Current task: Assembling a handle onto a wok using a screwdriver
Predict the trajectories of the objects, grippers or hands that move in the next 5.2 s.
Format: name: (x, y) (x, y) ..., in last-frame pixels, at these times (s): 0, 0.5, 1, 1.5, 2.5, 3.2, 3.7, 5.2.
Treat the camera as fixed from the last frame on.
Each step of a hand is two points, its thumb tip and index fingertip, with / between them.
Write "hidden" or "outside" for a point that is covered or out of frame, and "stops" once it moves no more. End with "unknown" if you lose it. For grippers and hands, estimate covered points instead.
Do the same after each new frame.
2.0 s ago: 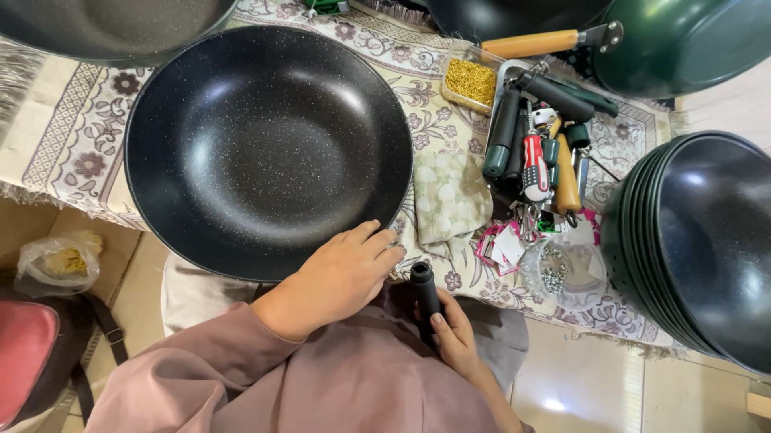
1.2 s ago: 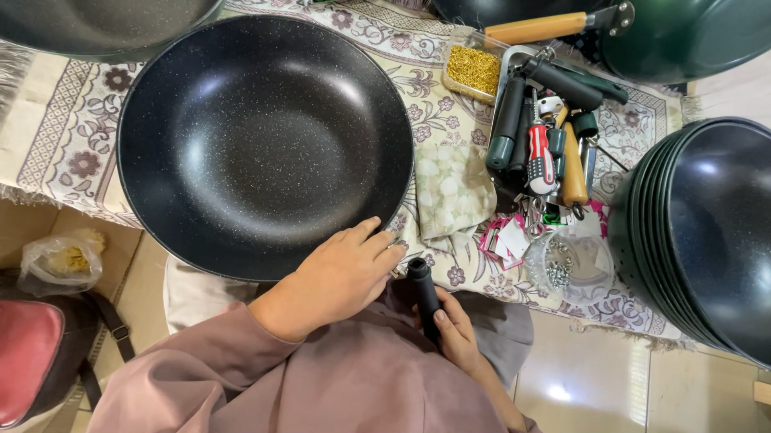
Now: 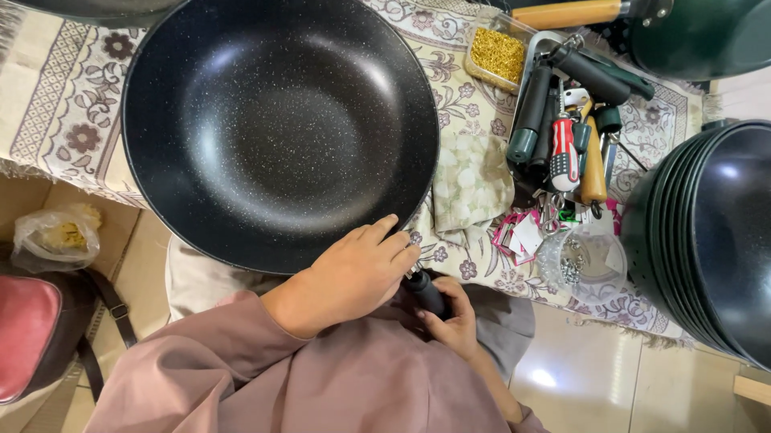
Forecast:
black wok handle: (429, 296) (437, 299) (441, 299) (445, 296) (444, 295) (444, 295) (446, 296) (449, 299)
right hand: (423, 312)/(435, 287) (436, 318)/(442, 292) (439, 316)/(448, 291) (449, 316)/(453, 290) (439, 305)/(462, 294) (444, 303)/(466, 297) (451, 309)/(465, 304) (456, 336)/(483, 306)

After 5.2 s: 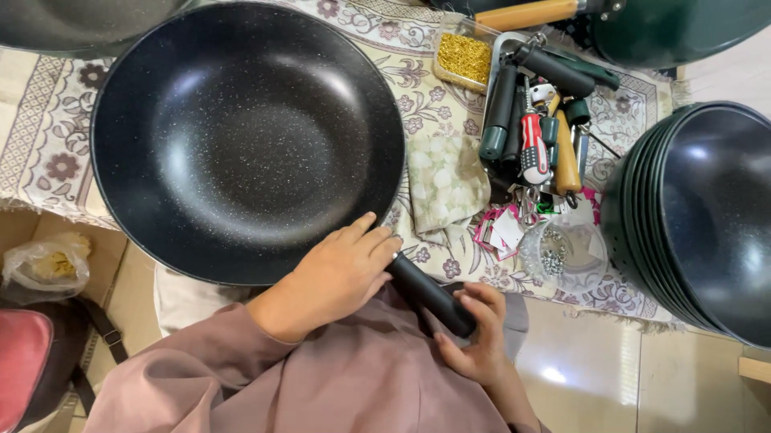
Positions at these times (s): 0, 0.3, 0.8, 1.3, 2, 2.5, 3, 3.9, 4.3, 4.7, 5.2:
black speckled wok: (248, 143) (251, 145) (274, 131) (261, 115) (267, 107) (275, 106) (273, 105) (270, 103) (283, 99) (285, 100) (274, 103)
black wok handle: (431, 296) (434, 291) (449, 274) (447, 251) (449, 241) (453, 248) (449, 248) (438, 249) (442, 254) (444, 255) (450, 242)
pale green spotted cloth: (446, 182) (446, 182) (446, 182) (446, 182) (446, 182) (446, 182) (446, 182) (446, 182) (446, 182) (445, 175) (431, 170)
left hand: (387, 277)/(398, 242) (389, 274)/(401, 237) (401, 255)/(426, 220) (403, 231)/(420, 200) (473, 262)/(487, 252) (476, 256)/(487, 249) (469, 261)/(483, 253) (466, 284)/(474, 252) (461, 291)/(470, 259) (464, 289)/(474, 259) (469, 269)/(476, 247)
right hand: (440, 331)/(464, 299) (451, 321)/(473, 305) (467, 307)/(489, 288) (462, 280)/(486, 260) (465, 278)/(490, 251) (469, 290)/(488, 257) (477, 294)/(492, 261) (467, 292)/(472, 269) (478, 265)/(477, 248) (446, 223)/(448, 208) (431, 239)/(438, 212)

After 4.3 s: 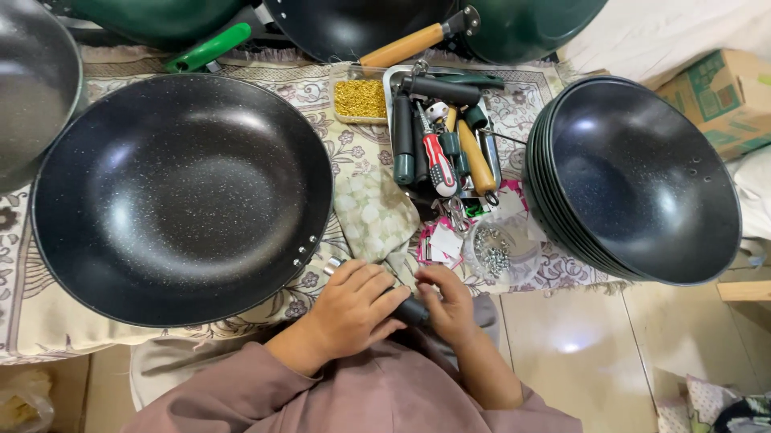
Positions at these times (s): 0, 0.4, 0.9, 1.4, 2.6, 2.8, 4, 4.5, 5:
black speckled wok: (182, 200) (184, 200) (174, 205) (183, 204) (187, 223) (188, 224) (182, 216) (176, 217) (173, 213)
black wok handle: (379, 291) (380, 293) (383, 278) (392, 268) (404, 262) (404, 259) (398, 239) stops
red and white screwdriver: (437, 161) (437, 161) (437, 161) (437, 161) (437, 161) (437, 161) (437, 161) (437, 161) (462, 149)
left hand: (407, 320)/(406, 289) (407, 318)/(407, 288) (408, 298)/(408, 275) (416, 287)/(417, 260) (337, 297)/(336, 266) (338, 295)/(335, 274) (429, 242)/(439, 231) (424, 238)/(435, 229) (425, 238)/(432, 230)
right hand: (426, 286)/(420, 271) (390, 254)/(386, 241) (378, 274)/(381, 245) (432, 312)/(445, 274) (440, 286)/(449, 259) (440, 282)/(450, 255) (447, 270)/(450, 253) (455, 210)/(459, 188) (468, 183)/(474, 158)

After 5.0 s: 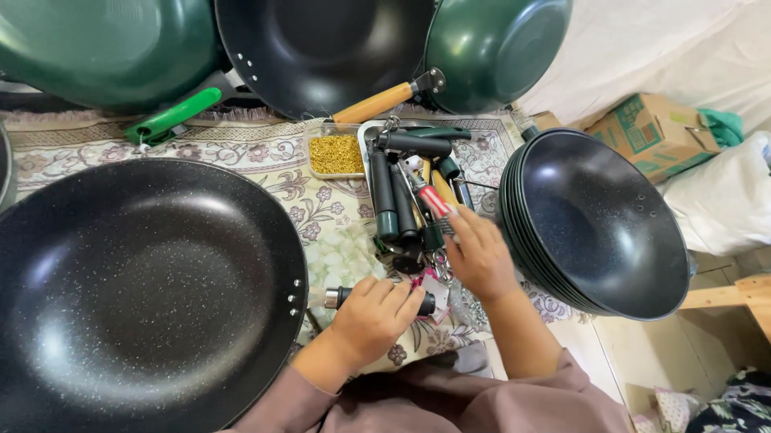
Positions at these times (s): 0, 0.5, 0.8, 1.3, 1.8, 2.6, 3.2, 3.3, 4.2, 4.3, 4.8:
black speckled wok: (139, 307) (152, 292) (153, 293) (142, 313) (145, 322) (147, 323) (145, 315) (142, 316) (129, 319) (129, 318) (136, 318)
black wok handle: (382, 301) (384, 300) (386, 299) (385, 302) (385, 306) (388, 349) (382, 367) (381, 372) (373, 377) stops
red and white screwdriver: (438, 206) (454, 211) (457, 210) (457, 217) stops
pale green spotted cloth: (342, 255) (342, 255) (342, 255) (342, 255) (342, 255) (342, 255) (342, 255) (342, 255) (339, 283) stops
left hand: (412, 301)/(419, 292) (416, 301)/(422, 292) (415, 299)/(423, 290) (418, 306)/(422, 294) (330, 361)/(324, 322) (402, 382)/(411, 360) (406, 379)/(416, 365) (405, 383)/(418, 365) (399, 387)/(409, 374) (400, 387)/(408, 372) (401, 394)/(405, 375)
right hand: (446, 237)/(451, 215) (456, 244)/(457, 222) (459, 255)/(461, 237) (428, 324)/(434, 293) (428, 324)/(432, 300) (427, 371)/(434, 344) (442, 395)/(433, 358) (447, 382)/(438, 352) (344, 326)/(342, 302) (343, 325)/(343, 302) (384, 320)/(380, 307)

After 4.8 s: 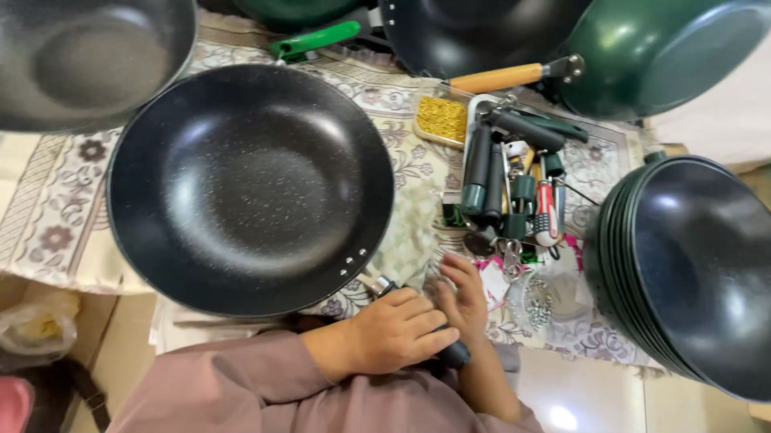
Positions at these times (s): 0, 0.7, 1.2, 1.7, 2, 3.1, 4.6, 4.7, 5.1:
black speckled wok: (251, 190) (260, 190) (266, 188) (264, 188) (254, 188) (244, 188) (263, 176) stops
black wok handle: (423, 321) (431, 320) (437, 316) (441, 307) (439, 307) (446, 281) (459, 249) (460, 245) (457, 238)
red and white screwdriver: (546, 210) (546, 210) (546, 210) (546, 210) (546, 210) (546, 210) (558, 193) (557, 191) (564, 183)
left hand: (447, 345)/(454, 332) (443, 339)/(448, 325) (433, 353)/(444, 336) (425, 349)/(440, 343) (458, 337)/(471, 329) (435, 356)/(442, 351) (494, 259)/(502, 253) (493, 253)/(504, 250) (490, 244)/(501, 238)
right hand: (442, 282)/(442, 269) (461, 359)/(472, 332) (468, 352)/(481, 325) (475, 342)/(488, 318) (468, 345)/(483, 318) (474, 312)/(498, 288) (546, 236)/(559, 218) (542, 236)/(558, 217) (537, 252)/(547, 239)

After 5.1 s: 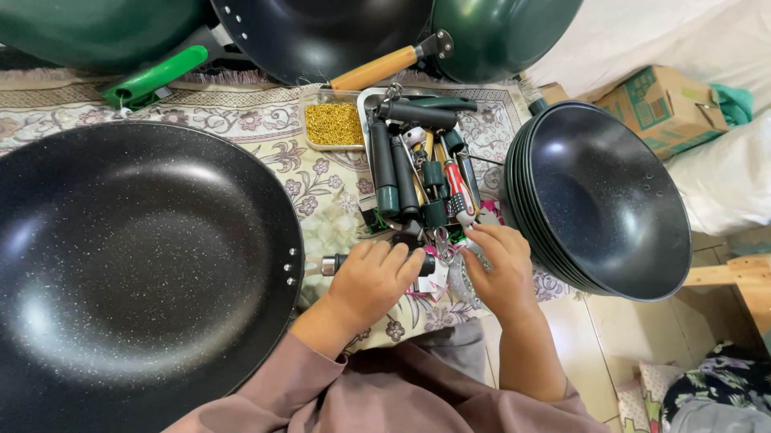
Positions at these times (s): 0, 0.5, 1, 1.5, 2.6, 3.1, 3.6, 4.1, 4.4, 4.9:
black speckled wok: (133, 277) (130, 282) (130, 282) (127, 286) (131, 284) (133, 278) (141, 275) (145, 271) stops
right hand: (459, 247)/(464, 232) (429, 277)/(431, 254) (443, 231)/(446, 212) (430, 220)/(430, 194) (434, 166)/(429, 153) (422, 163)/(422, 140) (469, 235)/(472, 213) (456, 240)/(463, 208) (463, 229)/(464, 202) (464, 251)/(464, 228)

